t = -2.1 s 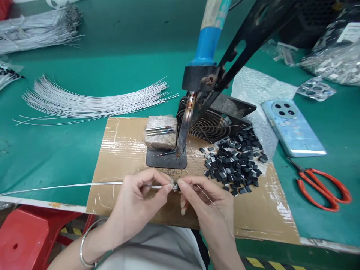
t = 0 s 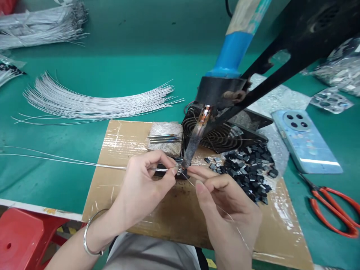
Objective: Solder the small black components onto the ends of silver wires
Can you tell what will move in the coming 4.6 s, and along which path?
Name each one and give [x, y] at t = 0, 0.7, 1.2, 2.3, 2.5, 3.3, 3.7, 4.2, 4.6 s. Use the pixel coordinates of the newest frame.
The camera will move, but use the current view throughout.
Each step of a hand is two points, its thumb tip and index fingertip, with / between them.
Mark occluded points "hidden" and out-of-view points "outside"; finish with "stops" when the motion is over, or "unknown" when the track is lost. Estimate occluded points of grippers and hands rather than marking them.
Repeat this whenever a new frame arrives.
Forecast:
right hand: [197, 182]/[202, 197] [196, 181]/[201, 196] [197, 182]/[202, 197] [194, 182]/[199, 198] [194, 181]/[199, 196] [193, 181]/[197, 197] [193, 182]/[197, 196] [194, 181]/[196, 195] [190, 183]/[193, 194]

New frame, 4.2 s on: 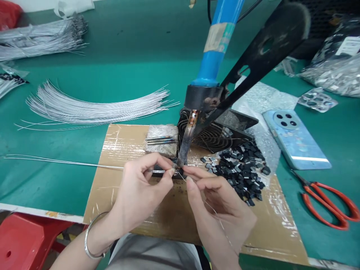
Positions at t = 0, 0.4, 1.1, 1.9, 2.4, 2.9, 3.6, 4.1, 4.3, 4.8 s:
pair of thin silver wires: [92, 165] [92, 165] [93, 165] [93, 164] [93, 164] [92, 164] [91, 168] [81, 175] stops
small black component: [180, 173] [180, 172] [180, 173] [179, 173] [179, 173] [179, 174] [177, 183] [162, 214] stops
strand of solder wire: [209, 207] [208, 207] [209, 208] [209, 208] [208, 208] [209, 208] [260, 198] [250, 198] stops
left hand: [171, 171]/[174, 177] [171, 172]/[175, 179] [171, 172]/[175, 178] [169, 172]/[175, 179] [170, 172]/[175, 179] [169, 174]/[175, 180] [168, 182]/[170, 189] [121, 131]/[128, 131] [119, 121]/[127, 125] [105, 107]/[112, 109]
right hand: [189, 180]/[191, 193] [186, 181]/[189, 192] [185, 183]/[188, 192] [184, 183]/[187, 191] [184, 183]/[187, 189] [183, 182]/[185, 187] [285, 194]/[249, 189] [265, 193]/[233, 190] [267, 193]/[236, 192] [259, 191]/[237, 193]

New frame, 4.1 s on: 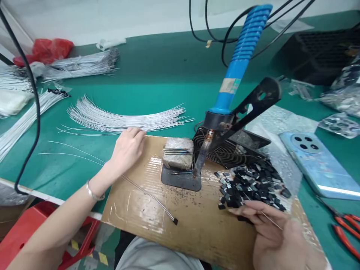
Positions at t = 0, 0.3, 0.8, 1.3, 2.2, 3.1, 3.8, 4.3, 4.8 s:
strand of solder wire: [270, 220] [273, 220] [270, 220] [248, 225] [203, 235] [211, 236] [211, 233] [251, 222] [228, 232]
pair of thin silver wires: hidden hidden [128, 120] [80, 147] [112, 170] [115, 172] [124, 169] [121, 173] [121, 170]
left hand: [142, 139]/[148, 139] [140, 130]/[146, 134] [132, 118]/[136, 120] [113, 174]/[114, 181] [157, 208]/[159, 219] [173, 220]/[169, 225] [186, 221]/[185, 230] [186, 204]/[182, 211] [188, 203]/[183, 212]
right hand: [287, 216]/[251, 208] [289, 216]/[254, 210] [280, 213]/[256, 213] [214, 229]/[209, 221] [186, 219]/[187, 234] [192, 226]/[194, 243] [196, 222]/[192, 236] [268, 213]/[236, 214] [213, 207]/[196, 207]

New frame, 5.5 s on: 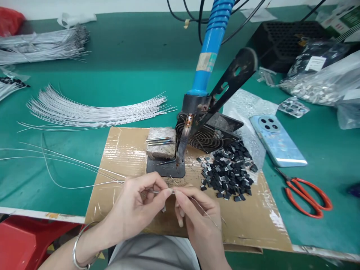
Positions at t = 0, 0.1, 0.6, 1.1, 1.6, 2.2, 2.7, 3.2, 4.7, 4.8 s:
strand of solder wire: [201, 208] [201, 207] [200, 200] [202, 205] [202, 206] [203, 206] [206, 204] [207, 205] hidden hidden
pair of thin silver wires: [98, 167] [99, 167] [98, 168] [91, 170] [88, 173] [89, 173] [89, 171] [88, 171] [89, 178] [88, 183]
left hand: [171, 190]/[168, 201] [171, 191]/[168, 202] [172, 193]/[164, 204] [170, 189]/[168, 200] [168, 186]/[167, 198] [169, 189]/[170, 199] [170, 193]/[171, 204] [170, 193]/[170, 206] [169, 188]/[170, 198] [168, 186]/[170, 192]
right hand: [176, 194]/[173, 193] [177, 194]/[174, 194] [178, 194]/[174, 198] [179, 191]/[174, 194] [179, 191]/[173, 190] [179, 194]/[175, 195] [182, 196]/[178, 200] [183, 197]/[178, 199] [210, 191]/[189, 189] [232, 191]/[207, 186]

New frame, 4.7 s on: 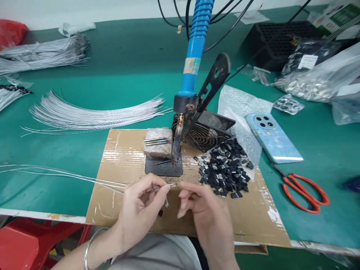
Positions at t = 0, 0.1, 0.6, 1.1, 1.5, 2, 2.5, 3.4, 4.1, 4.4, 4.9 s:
strand of solder wire: hidden hidden [224, 221] [212, 208] [210, 205] [209, 205] [209, 205] [213, 202] [207, 202] [206, 202] [209, 207]
pair of thin silver wires: [89, 178] [87, 183] [89, 187] [88, 188] [89, 187] [88, 187] [88, 187] [90, 188] [91, 186] stops
small black component: hidden [200, 185] [198, 186] [182, 190] [179, 190] [179, 190] [178, 191] [183, 189] [178, 188] stops
left hand: [166, 186]/[167, 196] [165, 185]/[167, 190] [165, 184]/[169, 187] [166, 186]/[166, 191] [167, 186]/[167, 192] [167, 187]/[168, 193] [166, 188]/[167, 194] [167, 185]/[167, 192] [170, 187]/[169, 194] [170, 186]/[169, 193] [171, 184]/[169, 190]
right hand: [206, 187]/[185, 187] [227, 187]/[203, 183] [199, 186]/[201, 186] [184, 191]/[180, 190] [180, 189]/[177, 187] [181, 189]/[177, 190] [180, 190]/[177, 190] [184, 183]/[183, 186] [179, 181]/[177, 184] [178, 180]/[177, 185] [192, 180]/[179, 178]

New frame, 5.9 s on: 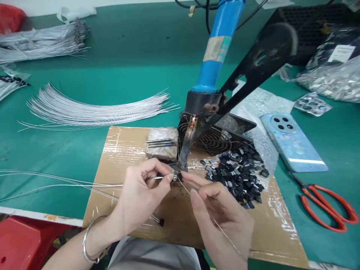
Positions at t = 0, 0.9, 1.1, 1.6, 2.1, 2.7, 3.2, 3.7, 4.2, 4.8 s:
right hand: [191, 191]/[195, 205] [193, 186]/[198, 202] [193, 187]/[198, 202] [192, 186]/[197, 201] [192, 185]/[195, 198] [191, 185]/[195, 199] [190, 187]/[194, 200] [189, 186]/[193, 200] [188, 185]/[192, 197] [188, 184]/[190, 197]

